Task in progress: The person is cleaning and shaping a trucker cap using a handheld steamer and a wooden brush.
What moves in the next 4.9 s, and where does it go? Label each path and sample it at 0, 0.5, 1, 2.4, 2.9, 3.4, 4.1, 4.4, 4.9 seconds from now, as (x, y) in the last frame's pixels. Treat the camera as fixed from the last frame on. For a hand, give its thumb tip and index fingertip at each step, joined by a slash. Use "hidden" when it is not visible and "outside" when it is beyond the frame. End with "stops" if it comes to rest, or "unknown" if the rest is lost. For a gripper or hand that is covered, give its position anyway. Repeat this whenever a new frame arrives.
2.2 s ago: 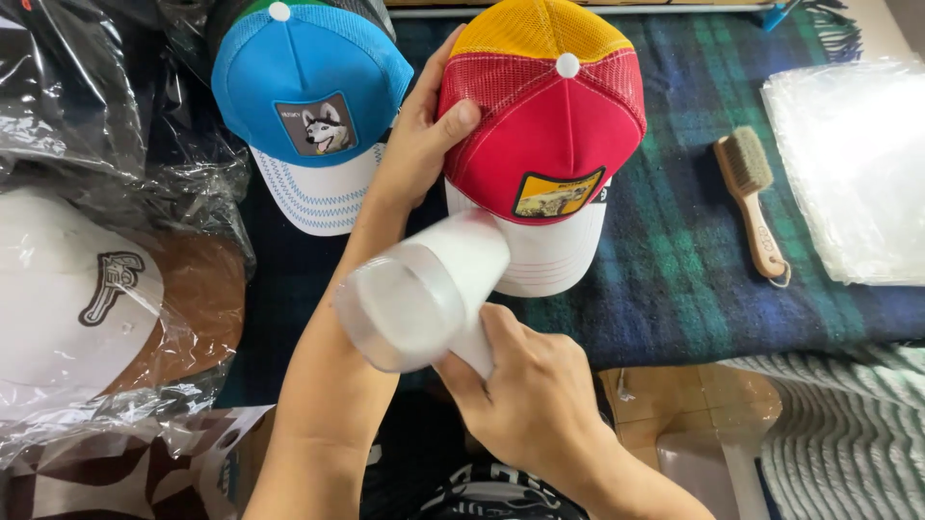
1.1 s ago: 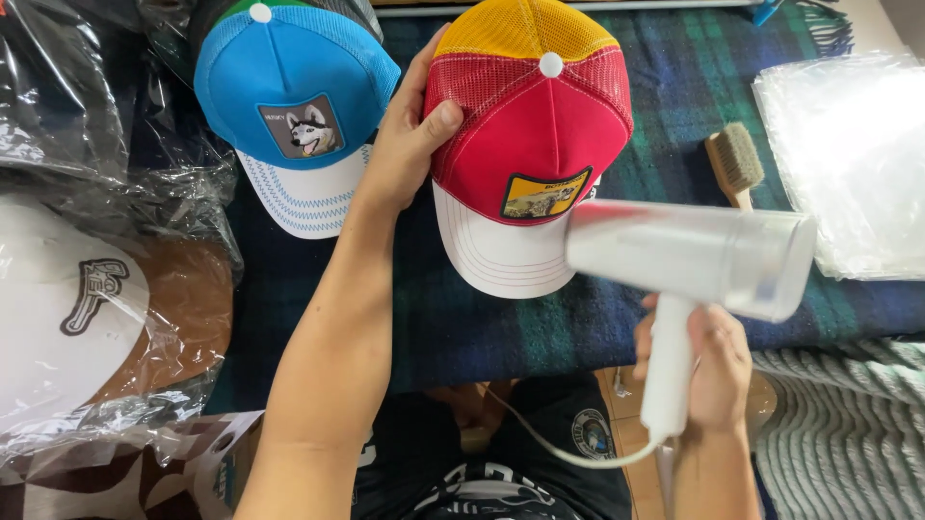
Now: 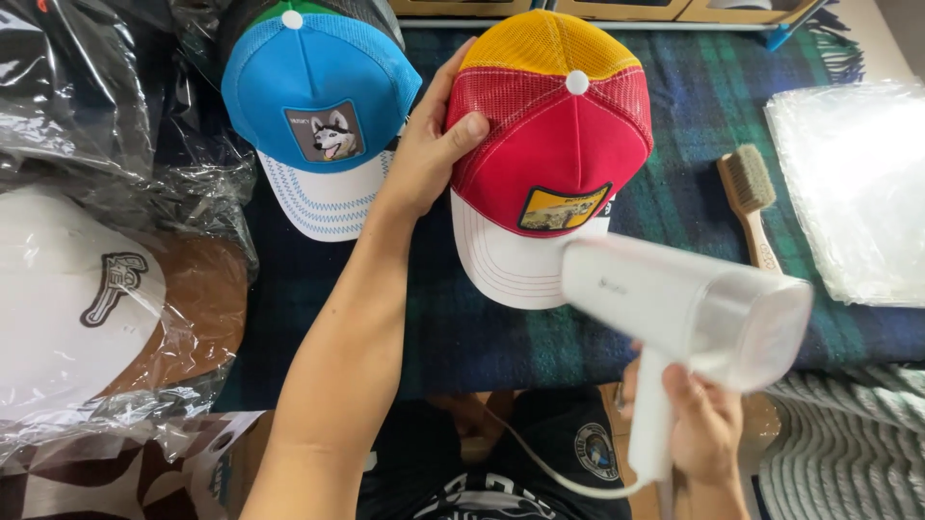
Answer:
white handheld steamer: (678, 309) (457, 309) (489, 340) (734, 233) (651, 328) (606, 366) (622, 374) (840, 255) (715, 74)
right hand: (670, 375)/(640, 348) (474, 390)/(506, 376) (505, 416)/(538, 409) (728, 285)/(677, 282) (640, 394)/(626, 360) (602, 431)/(588, 418) (634, 442)/(600, 407) (863, 332)/(764, 304) (737, 102)/(679, 108)

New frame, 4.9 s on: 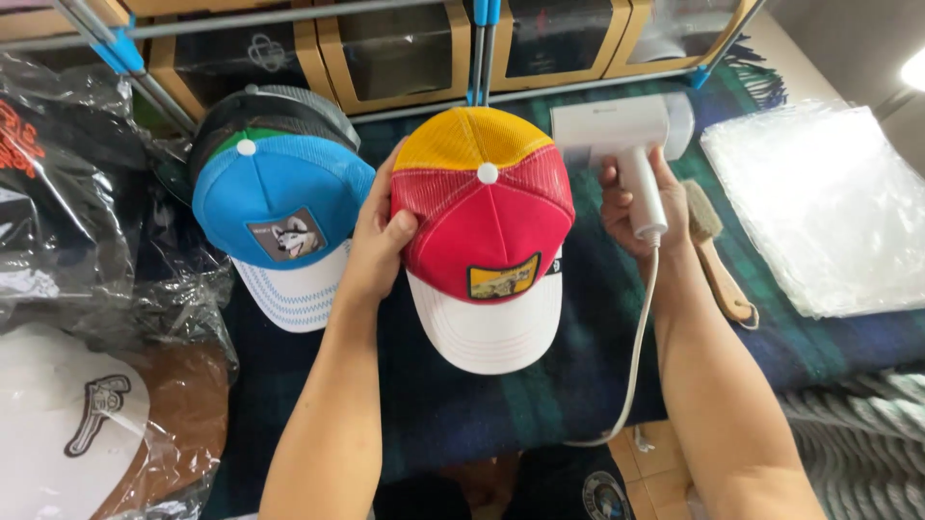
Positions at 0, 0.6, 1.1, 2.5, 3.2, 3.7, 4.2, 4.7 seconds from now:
white handheld steamer: (624, 133) (609, 155) stops
wooden brush: (715, 253) (685, 204) (673, 261) (515, 317) (375, 344) (412, 380) (334, 247) (512, 189)
left hand: (422, 217)/(412, 138) (408, 210)/(410, 143) (416, 234)/(408, 132) (440, 230)/(406, 137) (404, 199)/(411, 132) (351, 181)/(410, 133) (425, 215)/(419, 132) (428, 214)/(424, 133)
right hand: (660, 147)/(610, 160) (673, 188)/(693, 190) (722, 268)/(750, 228) (591, 299)/(622, 283) (459, 345)/(441, 331) (467, 394)/(447, 384) (596, 175)/(604, 151) (624, 158)/(621, 158)

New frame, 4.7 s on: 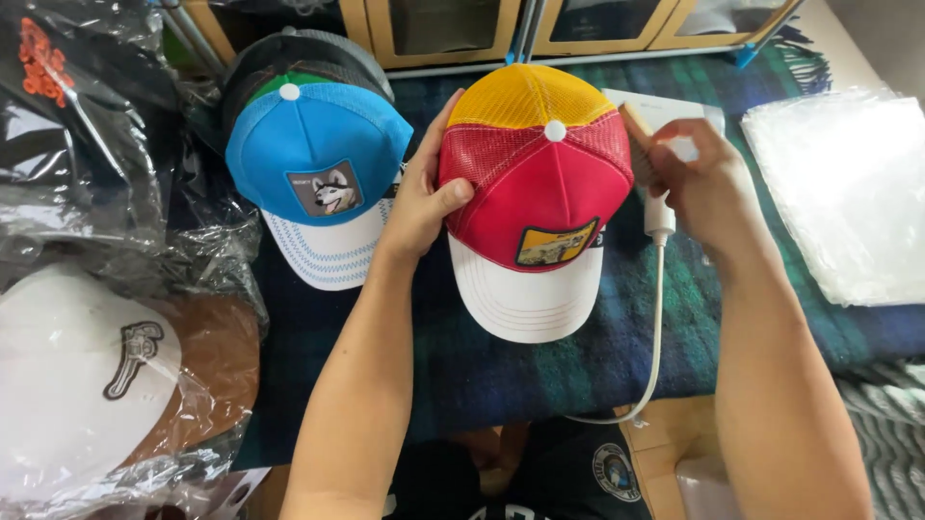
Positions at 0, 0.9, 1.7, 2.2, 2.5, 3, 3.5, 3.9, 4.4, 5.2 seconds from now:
wooden brush: (643, 152) hidden (579, 36) (399, 129) (530, 171) (494, 342) (518, 340) (515, 330) (554, 328) (595, 310)
red and yellow trucker cap with white brim: (535, 201) (531, 219) (531, 213) (536, 227) (570, 199) (533, 219) (535, 217) stops
left hand: (468, 183)/(462, 97) (465, 198)/(459, 112) (443, 177)/(462, 109) (345, 153)/(443, 114) (331, 151)/(439, 106) (365, 157)/(459, 115) (475, 209)/(462, 110) stops
right hand: (666, 137)/(662, 137) (535, 77)/(534, 81) (590, 36)/(582, 30) (446, 128)/(448, 125) (464, 234)/(441, 234) (490, 351)/(466, 341) (518, 348)/(502, 334) (514, 344)/(512, 338) (532, 361)/(541, 347) (584, 346)/(584, 342)

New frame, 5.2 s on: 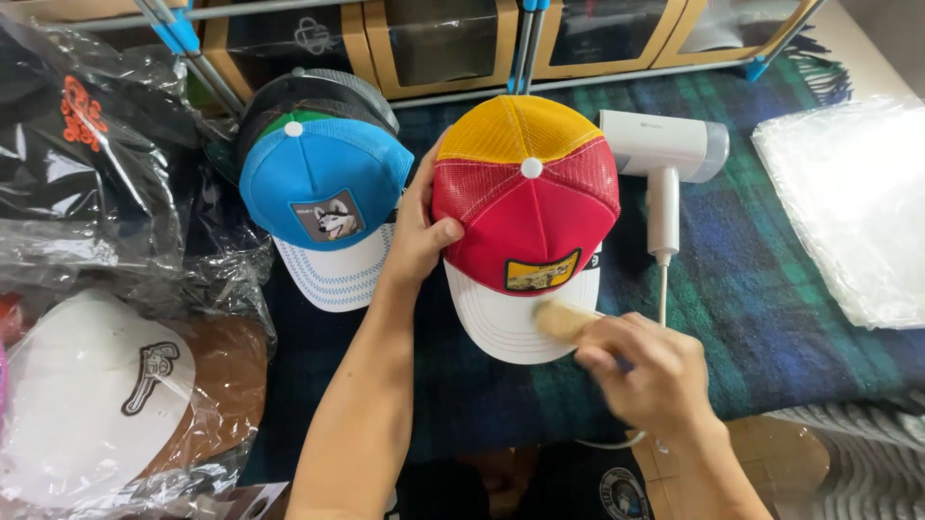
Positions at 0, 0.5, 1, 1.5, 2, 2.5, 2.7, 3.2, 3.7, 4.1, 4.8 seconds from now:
wooden brush: (585, 328) (636, 209) (631, 168) (632, 126) (738, 192) (751, 206) stops
red and yellow trucker cap with white brim: (525, 230) (513, 236) (511, 235) (512, 234) (510, 234) (509, 238) (512, 238) (531, 222) (542, 322) (546, 332) (334, 261)
left hand: (461, 224)/(456, 136) (429, 221)/(448, 136) (430, 223)/(446, 140) (434, 216)/(450, 144) (434, 210)/(444, 140) (431, 219)/(439, 143) (452, 242)/(438, 139) (481, 281)/(440, 97) (523, 389)/(491, 352) (508, 389)/(492, 346) (338, 195)/(323, 181)
right hand: (575, 365)/(577, 360) (644, 215)/(647, 201) (640, 161)/(637, 152) (643, 120)/(640, 113) (742, 217)/(760, 181) (627, 203)/(576, 134) (582, 274)/(572, 134) (602, 275)/(604, 145) (626, 263)/(624, 239) (632, 295)/(623, 255) (578, 281)/(570, 237)

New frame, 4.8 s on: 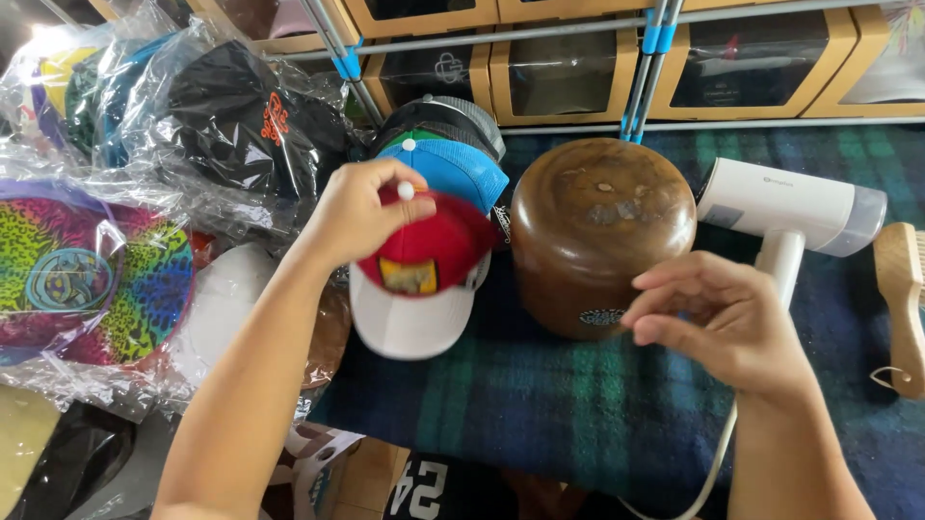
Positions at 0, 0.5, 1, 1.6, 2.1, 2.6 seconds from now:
red and yellow trucker cap with white brim: (419, 263) (441, 249) (435, 253) (435, 254) stops
left hand: (432, 207)/(424, 193) (438, 177)/(415, 155) (453, 181)/(423, 152) (457, 174)/(425, 87) (455, 164)/(432, 129) (447, 145)/(427, 113)
right hand: (638, 333)/(639, 287) (762, 247)/(772, 247) (794, 239)/(794, 243) (790, 247)/(787, 243) (776, 248)/(774, 250) (770, 248)/(773, 250)

